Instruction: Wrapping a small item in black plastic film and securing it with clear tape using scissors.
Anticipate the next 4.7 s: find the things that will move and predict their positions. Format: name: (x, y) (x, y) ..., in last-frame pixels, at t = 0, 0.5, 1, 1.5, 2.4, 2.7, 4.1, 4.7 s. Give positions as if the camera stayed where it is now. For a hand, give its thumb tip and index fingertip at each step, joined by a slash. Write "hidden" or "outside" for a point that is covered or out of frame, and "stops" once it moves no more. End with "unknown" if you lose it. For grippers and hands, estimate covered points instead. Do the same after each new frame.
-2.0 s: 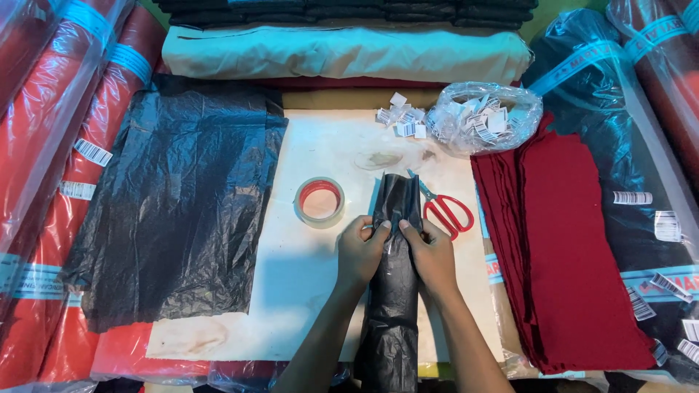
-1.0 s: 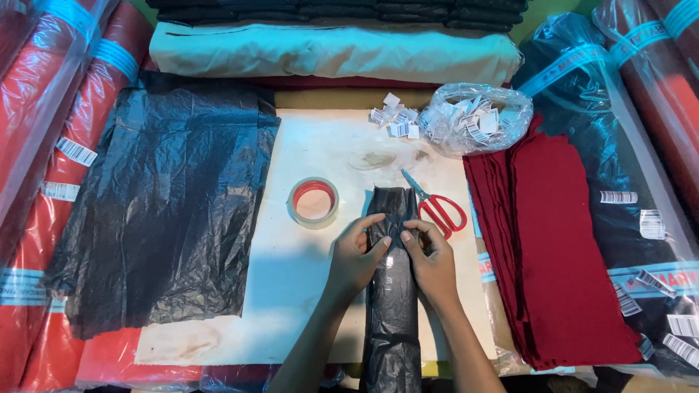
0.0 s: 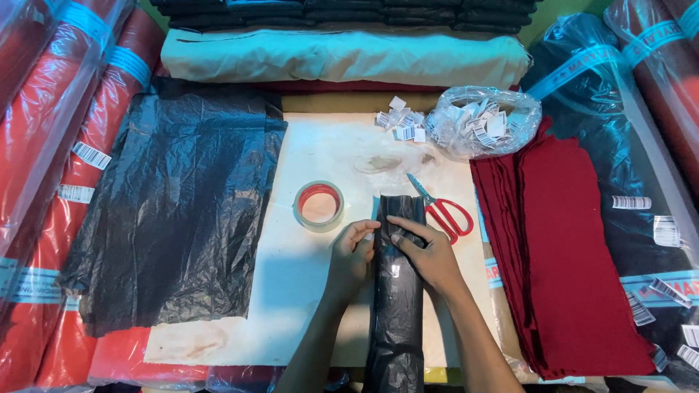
left hand: (369, 237)/(378, 224) (381, 240)/(388, 223) (384, 241)/(391, 223) (378, 245)/(382, 220) (383, 243)/(377, 215) (385, 243)/(377, 214) (386, 255)/(396, 219) (385, 253)/(380, 219)
right hand: (390, 240)/(387, 218) (389, 235)/(390, 216) (389, 235)/(394, 224) (411, 228)/(424, 193) (401, 239)/(410, 228) (410, 236)/(419, 232) (403, 239)/(410, 242) (403, 243)/(397, 233)

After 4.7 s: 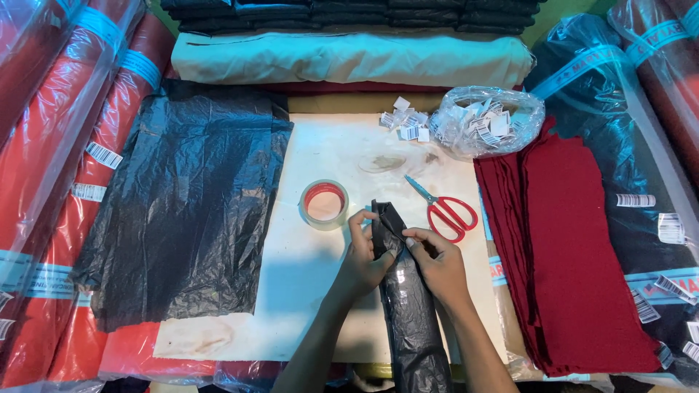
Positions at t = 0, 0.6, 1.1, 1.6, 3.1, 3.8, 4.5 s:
black plastic-wrapped package: (410, 303) (408, 304) (408, 304) (407, 303) (395, 306) stops
left hand: (390, 252)/(385, 219) (387, 252)/(397, 213) (388, 252)/(396, 211) (392, 241)/(392, 208) (389, 242)/(394, 227) (395, 245)/(394, 239) (394, 240)/(392, 230)
right hand: (408, 242)/(402, 233) (424, 245)/(416, 243) (418, 243)/(408, 236) (409, 245)/(410, 238) (418, 258)/(400, 227) (416, 254)/(399, 225) (409, 243)/(413, 227)

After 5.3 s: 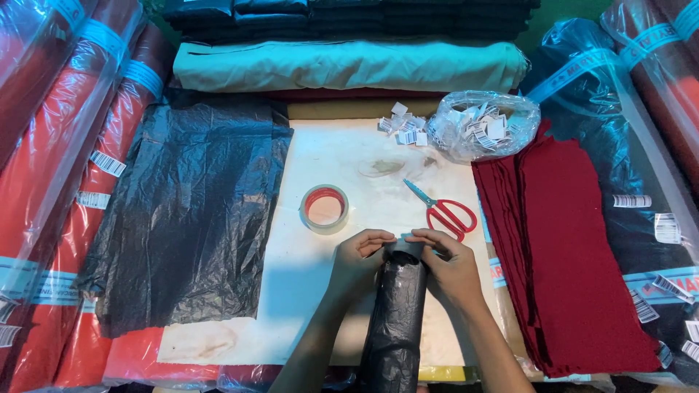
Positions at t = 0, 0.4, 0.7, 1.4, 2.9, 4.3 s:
left hand: (390, 246)/(394, 236) (383, 245)/(391, 239) (379, 253)/(393, 247) (376, 258)/(385, 251) (387, 278)/(391, 266) (394, 310)/(393, 279)
right hand: (417, 244)/(416, 228) (419, 252)/(411, 241) (420, 253)/(410, 248) (419, 258)/(414, 247) (421, 265)/(417, 255) (406, 279)/(411, 247)

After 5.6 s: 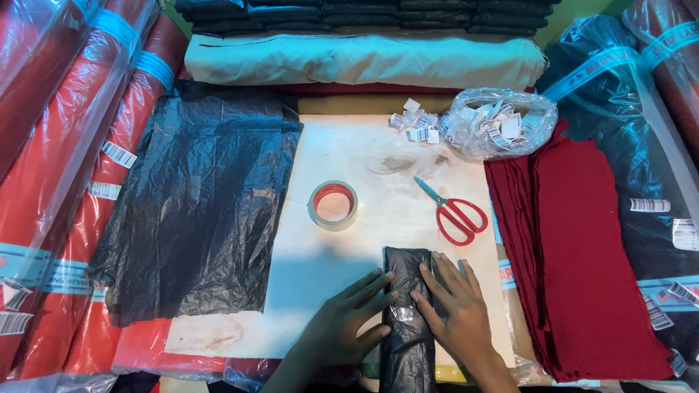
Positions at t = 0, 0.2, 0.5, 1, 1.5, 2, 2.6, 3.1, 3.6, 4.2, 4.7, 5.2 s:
black plastic-wrapped package: (407, 321) (407, 318) (407, 313) (403, 302) (406, 303) (403, 306) (385, 312) stops
red-handled scissors: (450, 210) (450, 210) (450, 210) (450, 210) (450, 210) (443, 222) (433, 249) stops
roll of clear tape: (333, 205) (333, 205) (333, 205) (333, 205) (333, 205) (333, 205) (333, 205) (337, 238) (338, 258) (335, 271) stops
left hand: (389, 330)/(397, 294) (389, 326)/(394, 293) (387, 315)/(392, 281) (386, 305)/(391, 270) (386, 305)/(391, 273) (385, 306)/(389, 273) (346, 253)/(349, 238) (341, 267)/(340, 259) (345, 287)/(341, 280) (337, 270)/(335, 248) (345, 273)/(335, 248) (345, 272)/(330, 252)
right hand: (414, 298)/(420, 264) (415, 301)/(423, 266) (415, 288)/(418, 252) (407, 284)/(401, 256) (422, 279)/(415, 266) (447, 255)/(455, 225) (463, 289)/(460, 259) (445, 280)/(441, 262) (361, 262)/(359, 256) (352, 268)/(351, 277) (352, 260)/(356, 265) (352, 253)/(358, 258)

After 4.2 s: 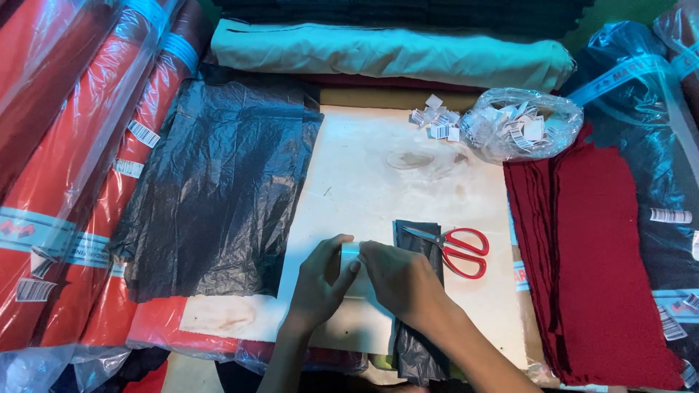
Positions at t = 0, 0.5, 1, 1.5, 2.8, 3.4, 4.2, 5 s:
red-handled scissors: (449, 245) (449, 245) (449, 245) (449, 245) (423, 263) (408, 253) (409, 252) (486, 234)
roll of clear tape: (352, 262) (354, 265) (353, 265) (357, 265) (357, 267) (355, 269) (356, 266) (329, 223)
left hand: (355, 261)/(353, 240) (363, 265)/(353, 240) (363, 264)/(348, 243) (364, 260)/(364, 243) (365, 263)/(362, 241) (364, 266)/(360, 240) (366, 267)/(361, 236) (355, 224)/(358, 192)
right hand: (370, 260)/(369, 269) (371, 252)/(375, 257) (372, 246)/(376, 251) (371, 242)/(371, 245) (412, 301)/(409, 230) (406, 282)/(396, 245) (413, 269)/(402, 246) (482, 250)/(493, 228)

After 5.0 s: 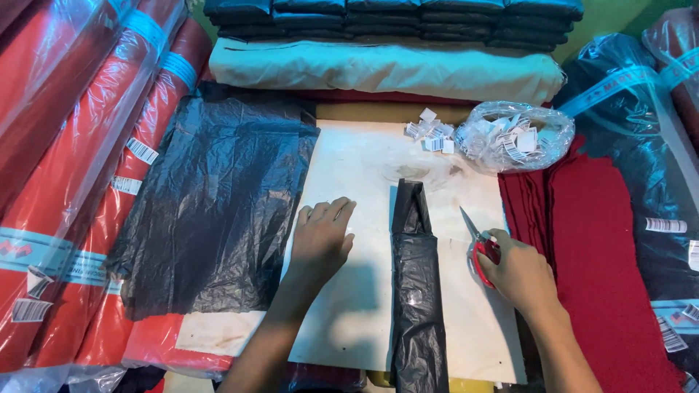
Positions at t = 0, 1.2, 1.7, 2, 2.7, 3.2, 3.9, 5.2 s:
black plastic-wrapped package: (416, 295) (430, 271) (432, 275) (433, 286) (434, 292) (430, 295) (433, 294) (428, 308)
left hand: (350, 236)/(354, 204) (405, 226)/(392, 193) (408, 227)/(401, 202) (401, 236)/(403, 214) (398, 256)/(406, 235) (400, 253)/(402, 232) (414, 280)/(418, 264) (416, 286)/(418, 283)
right hand: (478, 260)/(488, 238) (425, 230)/(424, 215) (431, 235)/(424, 230) (430, 243)/(426, 235) (427, 267)/(421, 252) (435, 284)/(427, 262) (441, 301)/(427, 288) (437, 277)/(434, 281)

